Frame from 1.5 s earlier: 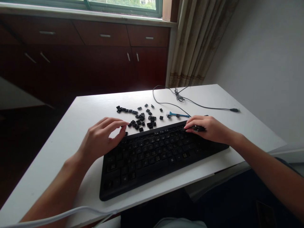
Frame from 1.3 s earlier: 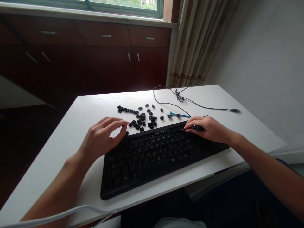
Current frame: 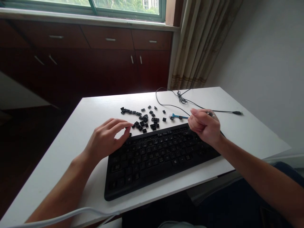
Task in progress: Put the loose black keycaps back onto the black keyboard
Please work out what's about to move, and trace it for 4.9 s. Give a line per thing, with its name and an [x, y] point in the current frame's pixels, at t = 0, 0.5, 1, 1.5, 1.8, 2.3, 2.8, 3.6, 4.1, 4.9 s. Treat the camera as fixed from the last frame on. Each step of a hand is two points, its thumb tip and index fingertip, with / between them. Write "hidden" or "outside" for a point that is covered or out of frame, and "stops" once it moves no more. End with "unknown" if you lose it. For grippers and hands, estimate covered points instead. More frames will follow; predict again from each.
black handheld tool with metal end: [210, 115] [209, 118] [200, 116] [163, 116] [162, 114] [161, 130] [164, 133] [156, 131] [158, 129] [183, 112]
black keycap: hidden hidden hidden hidden [151, 117] [143, 128] [142, 131] [142, 132] [141, 132] [124, 118]
left hand: [129, 131]/[134, 127] [129, 131]/[134, 127] [129, 129]/[133, 124] [131, 135]/[128, 131] [130, 129]/[127, 129] [141, 136]/[141, 123] [142, 138]/[142, 131] [143, 138]/[140, 128] [143, 138]/[141, 127] [130, 126]/[124, 113]
right hand: [195, 108]/[209, 126] [190, 112]/[201, 129] [183, 114]/[193, 128] [155, 120]/[158, 120] [152, 118]/[155, 118] [143, 123]/[147, 131] [147, 128]/[145, 128] [141, 145]/[145, 135] [143, 144]/[146, 132] [183, 90]/[181, 97]

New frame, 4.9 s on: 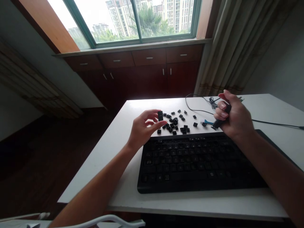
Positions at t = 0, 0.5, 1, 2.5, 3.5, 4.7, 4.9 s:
black handheld tool with metal end: [223, 115] [249, 103] [230, 111] [199, 132] [282, 169] [273, 162] [275, 164]
black keycap: [161, 116] [168, 120] [171, 122] [186, 127] hidden hidden hidden
left hand: [165, 124]/[160, 111] [169, 127]/[170, 116] [170, 128]/[174, 122] [174, 137]/[180, 133] [174, 138]/[180, 135] stops
right hand: [224, 90]/[221, 98] [251, 79]/[248, 85] [224, 93]/[220, 96] [187, 134]/[184, 122] [267, 166]/[248, 154] [255, 162]/[250, 158] [256, 161]/[250, 158]

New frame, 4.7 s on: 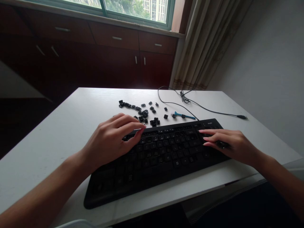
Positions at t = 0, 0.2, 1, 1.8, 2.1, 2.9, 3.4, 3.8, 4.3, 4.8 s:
black handheld tool with metal end: [222, 144] [223, 145] [222, 120] [215, 116] [166, 111] [126, 103] [123, 94] [131, 98] [154, 115] [155, 119]
wide black keycap: hidden hidden hidden hidden hidden [119, 104] [107, 99] [114, 104] [135, 121] [132, 124]
left hand: [140, 133]/[145, 129] [141, 133]/[146, 129] [140, 132]/[145, 129] [121, 118]/[120, 114] [122, 121]/[123, 116] [112, 111]/[114, 108] [108, 105]/[110, 96] [115, 110]/[114, 102] [136, 131]/[134, 113] [137, 131]/[130, 121]
right hand: [211, 146]/[208, 144] [212, 145]/[208, 144] [212, 107]/[222, 129] [192, 113]/[199, 128] [154, 112]/[155, 111] [116, 109]/[125, 108] [101, 94]/[114, 105] [113, 98]/[118, 104] [134, 119]/[135, 115] [137, 124]/[134, 119]

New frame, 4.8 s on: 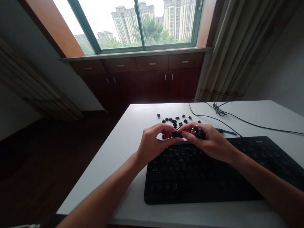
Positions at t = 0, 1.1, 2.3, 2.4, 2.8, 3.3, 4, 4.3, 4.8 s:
black handheld tool with metal end: [198, 132] [229, 108] [194, 149] [193, 151] [172, 179] [173, 173] [149, 155] [150, 158] [168, 184]
wide black keycap: [177, 135] [178, 131] [171, 144] [171, 146] hidden hidden hidden hidden hidden
left hand: [181, 141]/[175, 133] [178, 137]/[175, 129] [169, 150]/[169, 138] [166, 135]/[164, 130] [165, 127]/[162, 129] [162, 124]/[159, 128] [157, 121]/[155, 126] [156, 121]/[155, 126] [158, 125]/[158, 122]
right hand: [183, 135]/[178, 131] [213, 106]/[210, 104] [183, 149]/[175, 144] [181, 151]/[174, 146] [170, 174]/[156, 172] [159, 172]/[160, 174] [130, 150]/[150, 168] [118, 165]/[145, 180] [160, 181]/[154, 177]

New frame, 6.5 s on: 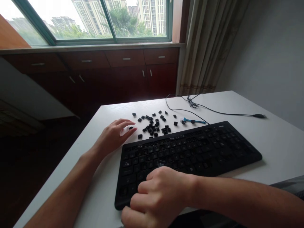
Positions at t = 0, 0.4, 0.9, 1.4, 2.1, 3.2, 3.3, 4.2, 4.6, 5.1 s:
black handheld tool with metal end: hidden hidden [162, 134] [163, 134] [165, 133] [163, 136] [163, 140] [134, 218] [133, 190] [81, 220]
black keycap: [131, 128] [137, 128] [146, 128] [146, 128] [149, 129] [144, 132] [143, 137] hidden hidden hidden
left hand: [136, 130]/[136, 125] [136, 127]/[136, 124] [141, 126]/[144, 123] [142, 125]/[146, 121] [145, 129]/[148, 123] [136, 125]/[143, 125] [128, 118]/[134, 120] [133, 122]/[134, 123] [131, 120]/[133, 122] [130, 120]/[132, 122]
right hand: [133, 210]/[142, 211] [134, 202]/[144, 204] [152, 134]/[155, 124] [152, 134]/[149, 122] [154, 134]/[148, 126] [149, 138]/[146, 128] [149, 141]/[146, 133] [130, 203]/[118, 209] [109, 195]/[124, 203] [39, 226]/outside

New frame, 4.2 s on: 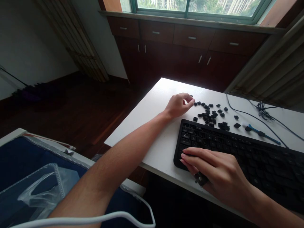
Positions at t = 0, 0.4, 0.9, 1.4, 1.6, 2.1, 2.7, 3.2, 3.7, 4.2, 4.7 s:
black handheld tool with metal end: [201, 178] [234, 159] [204, 154] [235, 147] [200, 175] [226, 145] [245, 119] [222, 119] [232, 118] [265, 117] [262, 119]
black keycap: hidden hidden hidden hidden hidden hidden hidden hidden hidden [245, 101] [240, 105]
left hand: [196, 101]/[194, 103] [194, 99]/[192, 101] [193, 98]/[191, 100] [193, 98]/[192, 101] [193, 98]/[191, 100] [199, 105]/[198, 102] [203, 106]/[203, 105] [207, 120]/[210, 118] [208, 119]/[210, 119] [210, 119]/[209, 118] [213, 119]/[210, 116]
right hand: [196, 165]/[185, 162] [200, 149]/[210, 163] [173, 139]/[199, 168] [195, 139]/[206, 161] [189, 165]/[180, 157] [213, 139]/[206, 136] [234, 121]/[230, 118] [215, 122]/[212, 118] [222, 118]/[220, 119] [251, 100]/[244, 106] [246, 105]/[240, 109]

